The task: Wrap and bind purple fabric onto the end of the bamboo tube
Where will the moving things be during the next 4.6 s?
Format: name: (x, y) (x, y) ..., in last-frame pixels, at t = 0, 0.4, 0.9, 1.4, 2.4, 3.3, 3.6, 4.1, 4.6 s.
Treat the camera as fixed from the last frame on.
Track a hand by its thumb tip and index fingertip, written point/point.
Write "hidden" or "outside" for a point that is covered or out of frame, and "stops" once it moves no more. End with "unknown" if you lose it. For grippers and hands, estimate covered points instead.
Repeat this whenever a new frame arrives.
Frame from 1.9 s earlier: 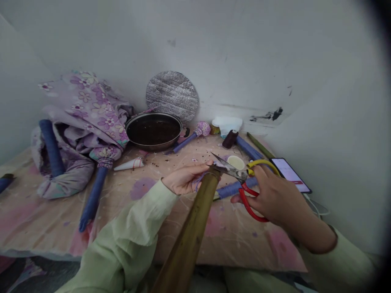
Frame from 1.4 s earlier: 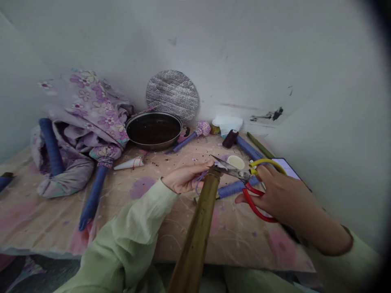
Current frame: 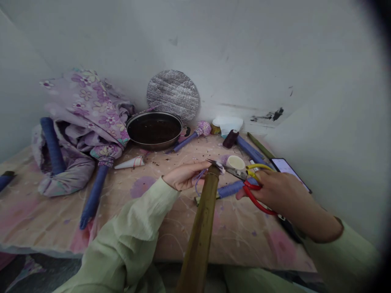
bamboo tube with purple fabric tip: (202, 228) (199, 225) (203, 212) (200, 204) (175, 205) (153, 208) (146, 209) (142, 211) (129, 209)
red and yellow handled scissors: (245, 176) (240, 172) (227, 147) (221, 149) (223, 141) (211, 165) (212, 163) (214, 164) (217, 164)
left hand: (211, 166)/(218, 168) (208, 159)/(212, 163) (194, 147)/(196, 152) (193, 144)/(194, 150) (185, 140)/(190, 147) unknown
right hand: (239, 185)/(256, 183) (234, 180)/(248, 184) (231, 137)/(227, 160) (208, 151)/(207, 156) (214, 141)/(218, 149) (202, 177)/(212, 168) (204, 175)/(214, 167) (206, 173)/(218, 168) (214, 173)/(224, 169)

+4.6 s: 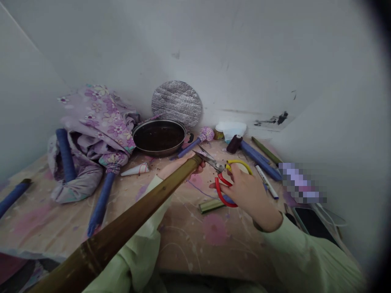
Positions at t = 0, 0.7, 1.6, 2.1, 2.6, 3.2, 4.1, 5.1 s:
bamboo tube with purple fabric tip: (134, 216) (169, 223) (157, 224) (161, 225) (183, 219) (188, 212) (177, 221) (181, 221)
red and yellow handled scissors: (221, 170) (228, 171) (232, 170) (234, 171) (229, 153) (225, 161) (230, 154) (230, 153)
left hand: (197, 157)/(202, 160) (198, 160)/(206, 164) (206, 163)/(209, 168) (205, 163)/(209, 170) (195, 154)/(200, 160) (193, 155)/(199, 156) (201, 162)/(204, 168) (206, 165)/(206, 174)
right hand: (218, 179)/(228, 176) (220, 182)/(235, 175) (226, 179)/(241, 171) (234, 176)/(246, 177) (229, 144)/(230, 166) (204, 168)/(205, 166) (209, 156)/(209, 165) (207, 161)/(210, 164)

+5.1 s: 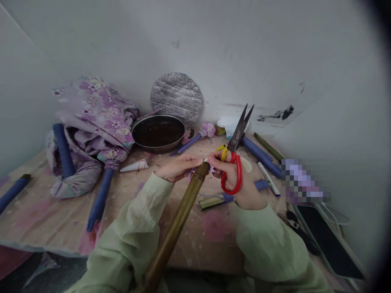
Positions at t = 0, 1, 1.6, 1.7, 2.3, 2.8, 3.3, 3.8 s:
bamboo tube with purple fabric tip: (179, 220) (129, 210) (141, 210) (168, 209) (214, 222) (229, 226) stops
red and yellow handled scissors: (232, 150) (229, 190) (223, 178) (226, 177) (228, 179) (238, 186) stops
left hand: (206, 161)/(206, 171) (190, 144)/(193, 150) (193, 146)/(198, 150) (196, 147)/(200, 153) (214, 159)/(214, 159) (223, 172)/(225, 166) (220, 171)/(219, 174) (217, 168)/(216, 176)
right hand: (207, 157)/(210, 161) (225, 197)/(230, 192) (216, 185)/(219, 185) (217, 180)/(215, 186) (213, 187)/(204, 189) (234, 195)/(216, 195) (234, 196)/(220, 197) (236, 196)/(219, 197)

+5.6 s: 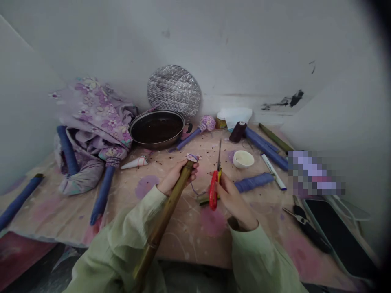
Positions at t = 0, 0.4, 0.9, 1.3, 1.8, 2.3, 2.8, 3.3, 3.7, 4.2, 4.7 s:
bamboo tube with purple fabric tip: (166, 215) (156, 215) (151, 218) (151, 221) (148, 217) (146, 216) (148, 217) (150, 217) (152, 218) (153, 221) (157, 225)
red and yellow handled scissors: (218, 173) (216, 182) (211, 179) (210, 177) (212, 179) (213, 181) (210, 180) (210, 181) (211, 183) (212, 184) (212, 186)
left hand: (191, 160)/(196, 161) (184, 165)/(188, 165) (181, 167)/(185, 169) (183, 170)/(187, 172) (183, 170)/(187, 169) (183, 170)/(188, 168) (184, 171)/(187, 173) (186, 173)/(189, 176) (186, 172)/(190, 179) stops
right hand: (211, 180)/(210, 181) (213, 193)/(218, 183) (211, 188)/(219, 179) (209, 186)/(220, 178) (213, 189)/(222, 181) (214, 190)/(224, 183) (211, 188)/(221, 180) (212, 190)/(221, 183) (213, 192)/(221, 186) (214, 195)/(221, 188) (211, 194)/(221, 191)

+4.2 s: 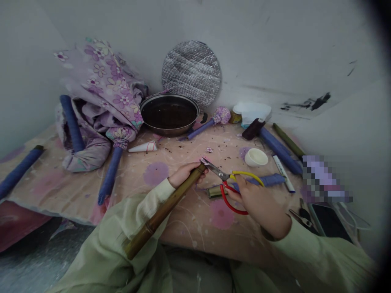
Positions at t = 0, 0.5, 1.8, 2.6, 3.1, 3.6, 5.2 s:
bamboo tube with purple fabric tip: (166, 208) (170, 212) (171, 213) (173, 213) (172, 212) (172, 208) (187, 226)
red and yellow handled scissors: (226, 178) (226, 180) (228, 181) (234, 179) (235, 188) (238, 205) (259, 223)
left hand: (205, 163)/(207, 169) (205, 163)/(208, 170) (206, 164)/(208, 172) (207, 166)/(209, 175) (206, 165)/(208, 169) (206, 164)/(214, 164) (234, 193)/(246, 192)
right hand: (228, 189)/(235, 184) (225, 188)/(235, 186) (229, 192)/(240, 189) (239, 193)/(243, 185) (233, 196)/(228, 197) (253, 207)/(231, 228) (302, 225)/(265, 259)

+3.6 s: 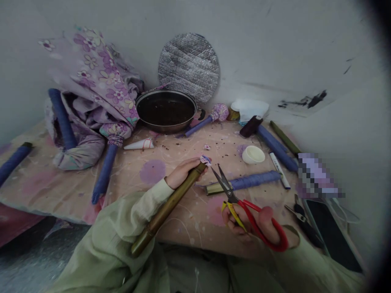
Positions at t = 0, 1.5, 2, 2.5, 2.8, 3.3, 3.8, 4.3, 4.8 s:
bamboo tube with purple fabric tip: (169, 207) (184, 224) (182, 221) (180, 218) (180, 217) (175, 207) (179, 178) (177, 171) (172, 182)
red and yellow handled scissors: (235, 202) (256, 220) (255, 216) (253, 212) (252, 210) (243, 191) (238, 154) (236, 134) (231, 158)
left hand: (203, 161)/(211, 162) (232, 190)/(243, 189) (231, 188)/(239, 188) (228, 184)/(237, 182) (229, 184)/(236, 185) (226, 172)/(231, 173) (219, 147)/(218, 151) (210, 137)/(211, 142) (201, 138)/(211, 136)
right hand: (250, 204)/(228, 225) (299, 221)/(262, 255) unknown

